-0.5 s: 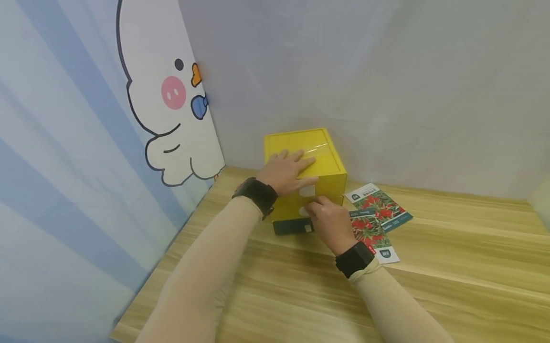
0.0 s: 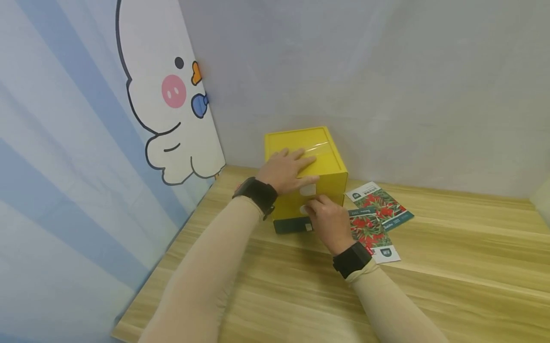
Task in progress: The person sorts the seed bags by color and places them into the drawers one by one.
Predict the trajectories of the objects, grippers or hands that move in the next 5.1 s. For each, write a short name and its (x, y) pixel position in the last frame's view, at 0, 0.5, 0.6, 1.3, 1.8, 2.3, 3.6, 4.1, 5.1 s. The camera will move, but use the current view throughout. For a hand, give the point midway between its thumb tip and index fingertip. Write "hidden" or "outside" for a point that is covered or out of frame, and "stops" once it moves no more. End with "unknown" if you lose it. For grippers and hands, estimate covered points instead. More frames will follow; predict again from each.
right hand: (301, 205) (304, 205) (306, 207) (306, 232) (302, 232) (304, 231) (305, 229) (307, 231) (308, 248)

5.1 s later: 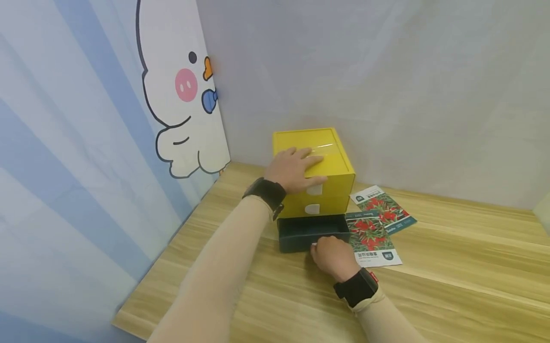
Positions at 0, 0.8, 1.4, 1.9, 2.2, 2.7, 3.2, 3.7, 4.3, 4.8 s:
dark blue drawer with pull tab: (313, 232) (314, 240) (317, 245) stops
right hand: (312, 247) (315, 265) (318, 273) (321, 276) (325, 271) (366, 227) (377, 239) (381, 239) (377, 245) (375, 247)

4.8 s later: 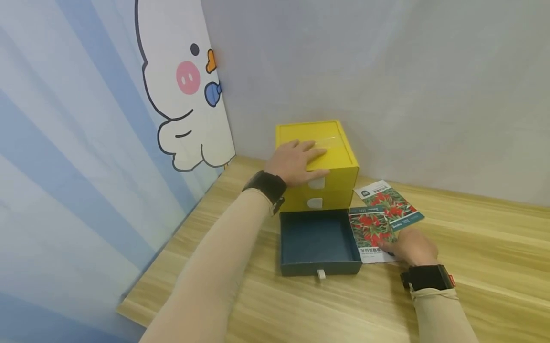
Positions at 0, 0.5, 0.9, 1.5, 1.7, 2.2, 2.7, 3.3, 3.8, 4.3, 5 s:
red chili seed packet: (373, 233) (373, 234) (374, 230) (383, 215) (386, 209) (392, 194) (398, 192) (396, 225) (351, 244) (332, 249) (319, 250)
right hand: (380, 245) (380, 246) (383, 235) (394, 213) (395, 210) (408, 197) (416, 192) (399, 220) (349, 250) (331, 251) (321, 246)

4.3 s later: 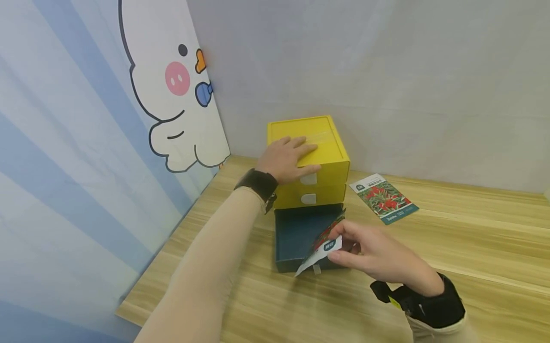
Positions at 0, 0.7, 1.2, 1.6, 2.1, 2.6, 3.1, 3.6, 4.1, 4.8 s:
red chili seed packet: (324, 243) (313, 245) (312, 244) (303, 246) (300, 245) (299, 238) stops
right hand: (324, 245) (315, 240) (316, 243) (311, 246) (309, 246) (308, 241) (310, 241) (310, 241) (317, 237) (378, 207)

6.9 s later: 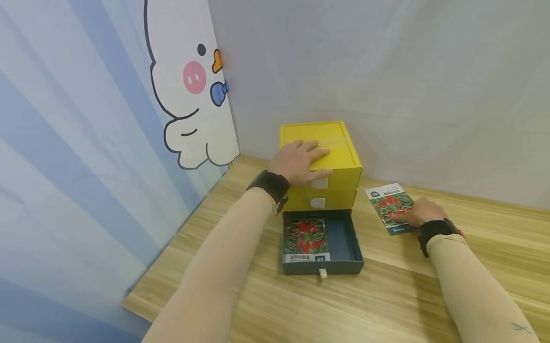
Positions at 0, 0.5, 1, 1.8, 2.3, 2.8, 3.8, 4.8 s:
red chili seed packet: (392, 208) (391, 211) (392, 207) (392, 201) (393, 196) (392, 194) (392, 199) (342, 237)
right hand: (395, 216) (401, 216) (403, 205) (405, 199) (408, 194) (403, 194) (398, 201) (350, 229)

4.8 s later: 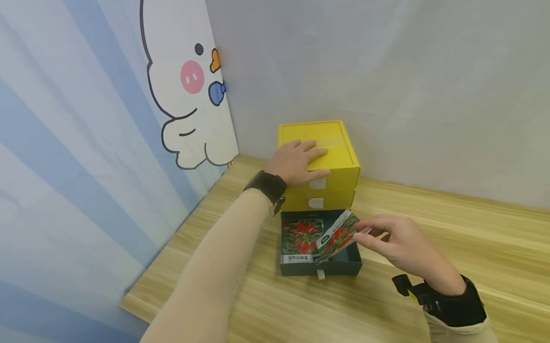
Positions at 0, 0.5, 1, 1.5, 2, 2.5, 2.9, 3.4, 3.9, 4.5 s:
red chili seed packet: (338, 237) (331, 235) (332, 235) (334, 236) (333, 237) (331, 235) (330, 235) (326, 234) (322, 237) (321, 235)
right hand: (347, 229) (337, 229) (336, 229) (335, 238) (334, 244) (335, 241) (333, 240) (334, 241) (333, 240) (316, 255)

